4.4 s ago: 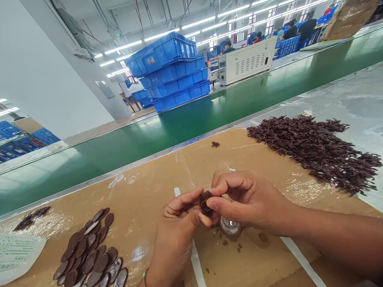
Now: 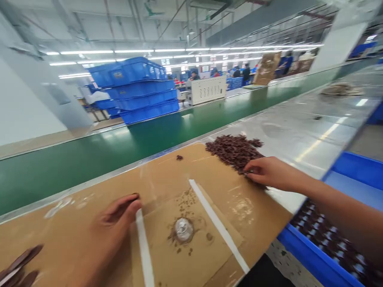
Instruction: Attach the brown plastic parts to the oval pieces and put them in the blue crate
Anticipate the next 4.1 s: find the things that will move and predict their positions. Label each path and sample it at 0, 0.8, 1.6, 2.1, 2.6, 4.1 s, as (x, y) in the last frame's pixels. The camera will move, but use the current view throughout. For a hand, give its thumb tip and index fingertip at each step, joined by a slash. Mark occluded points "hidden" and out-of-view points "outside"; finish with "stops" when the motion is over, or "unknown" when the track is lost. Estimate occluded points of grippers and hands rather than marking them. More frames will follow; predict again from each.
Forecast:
brown oval piece: hidden (121, 210) (119, 213) (116, 206) (110, 207) (137, 210)
small brown plastic part: (245, 173) (157, 182) (173, 214) (174, 224) (174, 222) (170, 209)
right hand: (242, 176)/(239, 176) (158, 185)/(155, 183) (175, 217)/(172, 213) (177, 227)/(180, 226) (178, 225)/(179, 225) (169, 212)/(172, 211)

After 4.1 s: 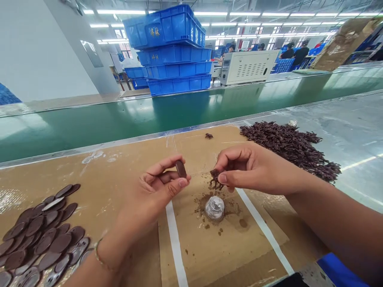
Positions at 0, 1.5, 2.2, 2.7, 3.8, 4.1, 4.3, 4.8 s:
brown oval piece: (181, 169) (188, 176) (198, 183) (198, 184) stops
small brown plastic part: (216, 179) (225, 159) (203, 173) (200, 180) stops
left hand: (191, 176)/(183, 158) (194, 182)/(190, 165) (205, 191)/(202, 169) (208, 193)/(203, 172) (204, 193)/(205, 177) (206, 193)/(202, 177) (205, 193)/(201, 178) (202, 192)/(201, 179)
right hand: (215, 181)/(217, 181) (227, 162)/(229, 164) (206, 177)/(205, 174) (204, 186)/(203, 184) (199, 189)/(205, 189) (200, 191)/(206, 190) (198, 193)/(206, 189) (197, 194)/(204, 188)

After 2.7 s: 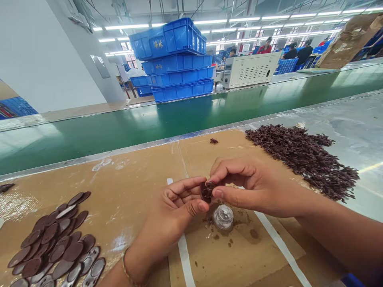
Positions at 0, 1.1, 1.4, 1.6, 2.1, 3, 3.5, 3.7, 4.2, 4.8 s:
left hand: (217, 203)/(211, 180) (213, 203)/(212, 185) (215, 203)/(210, 186) (214, 203)/(209, 187) (211, 202)/(208, 188) (211, 203)/(210, 187) (212, 203)/(209, 187) (213, 202)/(210, 186) (214, 204)/(211, 188) (211, 204)/(209, 186)
right hand: (212, 195)/(211, 194) (208, 200)/(214, 199) (209, 201)/(215, 200) (208, 203)/(214, 198) stops

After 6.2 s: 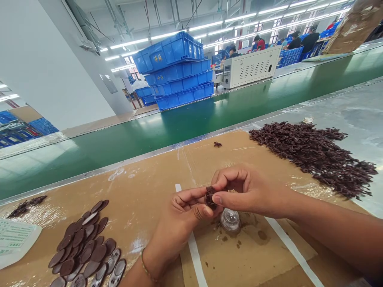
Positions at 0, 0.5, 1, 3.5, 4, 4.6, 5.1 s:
brown oval piece: (211, 200) (210, 200) (209, 199) outside hidden hidden hidden
small brown plastic part: (211, 195) (210, 194) (209, 193) outside hidden hidden hidden
right hand: (210, 208)/(218, 201) (211, 208)/(219, 201) (210, 209)/(216, 202) outside outside (307, 168)/(296, 170) (280, 154)/(279, 153)

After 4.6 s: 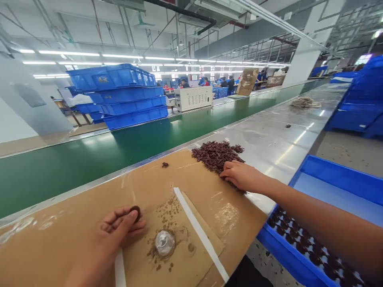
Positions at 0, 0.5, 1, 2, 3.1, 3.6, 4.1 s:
brown oval piece: (135, 213) (134, 221) (129, 217) (129, 213) (134, 215) (140, 220) (137, 216)
small brown plastic part: hidden (204, 170) (158, 227) (159, 230) (160, 217) (157, 222) (160, 232)
left hand: (143, 216)/(131, 209) (137, 213)/(136, 217) (137, 211)/(131, 212) (140, 216)/(135, 202) (143, 219)/(138, 202) (147, 226)/(143, 207) (144, 220)/(140, 204)
right hand: (226, 178)/(221, 181) (202, 172)/(204, 171) (159, 229)/(157, 230) (159, 235)/(161, 236) (155, 218)/(159, 215) (153, 224)/(155, 222) (162, 235)/(162, 237)

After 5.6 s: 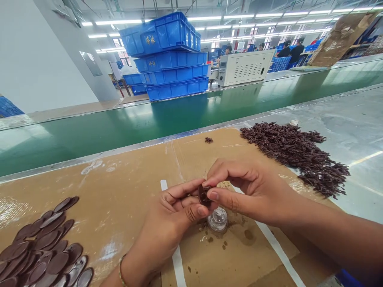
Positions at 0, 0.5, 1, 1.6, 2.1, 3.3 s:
left hand: (212, 206)/(206, 182) (214, 206)/(209, 183) (215, 207)/(212, 183) (215, 207)/(212, 185) stops

